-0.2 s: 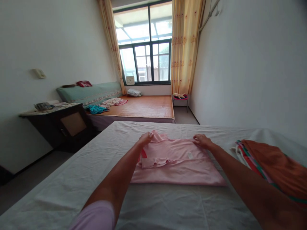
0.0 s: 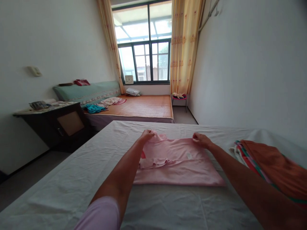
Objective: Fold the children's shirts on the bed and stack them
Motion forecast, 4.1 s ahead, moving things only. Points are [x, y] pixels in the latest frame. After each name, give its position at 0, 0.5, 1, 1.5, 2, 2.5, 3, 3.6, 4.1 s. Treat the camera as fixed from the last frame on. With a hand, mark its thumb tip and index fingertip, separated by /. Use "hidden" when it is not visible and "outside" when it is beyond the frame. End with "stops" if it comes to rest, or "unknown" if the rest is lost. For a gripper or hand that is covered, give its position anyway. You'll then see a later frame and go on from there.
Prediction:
light pink shirt: [175, 161] [175, 169] [173, 169] [172, 169] [170, 173] [169, 172] [173, 170] [175, 167] [178, 169]
right hand: [195, 140]/[194, 139] [208, 158]/[204, 158] [194, 162]/[186, 157] [179, 169]/[170, 160] [169, 162]/[164, 161] [171, 160]/[169, 156] [178, 161]/[173, 156] [206, 152]/[209, 151] [204, 164]/[205, 164]

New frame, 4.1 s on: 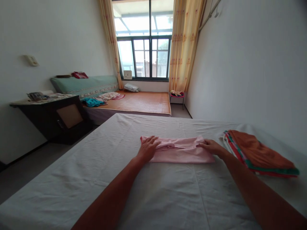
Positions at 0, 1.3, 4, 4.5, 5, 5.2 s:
light pink shirt: [177, 150] [159, 151] hidden hidden hidden [244, 141]
green and pink striped shirt: [250, 166] [250, 166] [250, 166] [248, 163] [246, 159] [245, 157]
red BISON shirt: [238, 155] [238, 155] [238, 155] [234, 156] [231, 157] [230, 157]
white cartoon cat T-shirt: [229, 147] [229, 147] [229, 147] [226, 149] [224, 151] [223, 151]
left hand: [155, 147]/[161, 142] [151, 145]/[150, 140] [147, 144]/[149, 140] stops
right hand: [198, 145]/[199, 146] [167, 144]/[167, 138] unknown

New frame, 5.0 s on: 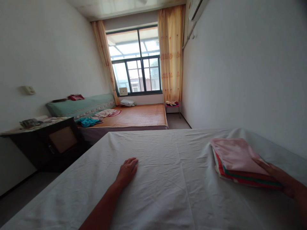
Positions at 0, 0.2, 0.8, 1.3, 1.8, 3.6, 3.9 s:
light pink shirt: hidden [234, 151] [234, 146] [149, 167] [105, 183] [65, 187] [65, 184]
rust orange shirt: hidden hidden hidden [142, 138] [110, 195] [81, 213] [81, 213]
green and pink striped shirt: [240, 171] [238, 170] [236, 168] [155, 143] [110, 176] [91, 193] [91, 193]
red BISON shirt: [226, 172] [224, 171] [230, 173] [160, 184] [120, 175] [101, 119] [115, 149]
white cartoon cat T-shirt: [217, 166] [215, 165] hidden hidden [117, 168] [98, 179] [98, 179]
left hand: [137, 165]/[139, 161] [137, 164]/[140, 160] [139, 163]/[142, 160] [144, 164]/[144, 152] [107, 178]/[109, 179] [54, 185]/[62, 181] [57, 183]/[64, 178]

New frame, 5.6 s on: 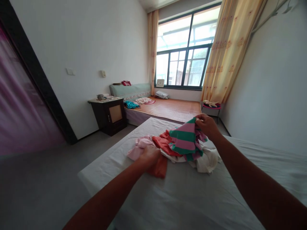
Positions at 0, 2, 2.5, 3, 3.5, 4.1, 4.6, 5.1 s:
light pink shirt: [140, 147] hidden [142, 145] [136, 165] stops
rust orange shirt: hidden [150, 163] [157, 142] [155, 169] [159, 157] stops
green and pink striped shirt: [186, 139] [170, 145] [159, 123] [163, 143] [158, 140] [161, 139] stops
red BISON shirt: [164, 142] [164, 142] [159, 109] [161, 129] stops
white cartoon cat T-shirt: [205, 158] [202, 155] [179, 131] [181, 145] [228, 145] [219, 156] [235, 158] [243, 187]
right hand: [195, 121]/[195, 120] [196, 149]/[192, 136] [179, 112]/[178, 106] [186, 146]/[186, 134] [250, 130]/[242, 130] [234, 168]/[234, 155] [289, 161]/[269, 158] [286, 187]/[273, 165]

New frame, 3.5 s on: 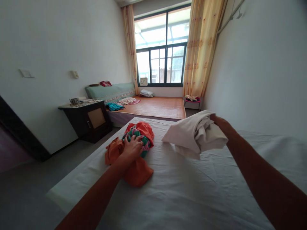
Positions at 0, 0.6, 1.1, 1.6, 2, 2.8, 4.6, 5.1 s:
white cartoon cat T-shirt: [197, 134] [193, 145] [204, 144] [212, 167] [213, 164] [227, 155] [227, 155] [227, 165]
left hand: [143, 147]/[145, 145] [189, 149]/[187, 146] [178, 135]/[178, 135] [171, 136]/[167, 134] [176, 146]/[171, 133] [176, 147]/[174, 138] [179, 146]/[180, 145] [166, 171]/[174, 174]
right hand: [210, 118]/[206, 119] [204, 153]/[205, 142] [238, 139]/[227, 139] [240, 160]/[231, 144] [229, 151]/[227, 150] [271, 206]/[249, 185] [266, 166]/[257, 163] [295, 206]/[285, 210]

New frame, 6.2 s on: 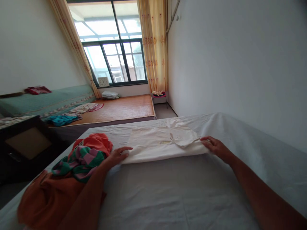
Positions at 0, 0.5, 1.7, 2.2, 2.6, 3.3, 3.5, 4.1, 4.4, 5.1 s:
white cartoon cat T-shirt: [164, 144] [160, 151] [164, 150] [163, 150] stops
left hand: [130, 156]/[132, 151] [128, 155]/[130, 154] [165, 156]/[171, 149] [172, 146]/[175, 145] [178, 157]/[184, 155] [185, 154]/[185, 150] [185, 156]/[186, 154] [181, 153]/[183, 151] [180, 160]/[181, 151] [137, 146]/[133, 142]
right hand: [203, 145]/[200, 143] [196, 166]/[189, 156] [199, 146]/[201, 145] [197, 139]/[197, 133] [202, 140]/[200, 137] [184, 151]/[187, 156] [185, 155]/[185, 158] [184, 150]/[183, 153] [191, 150]/[189, 142] [192, 150]/[190, 143]

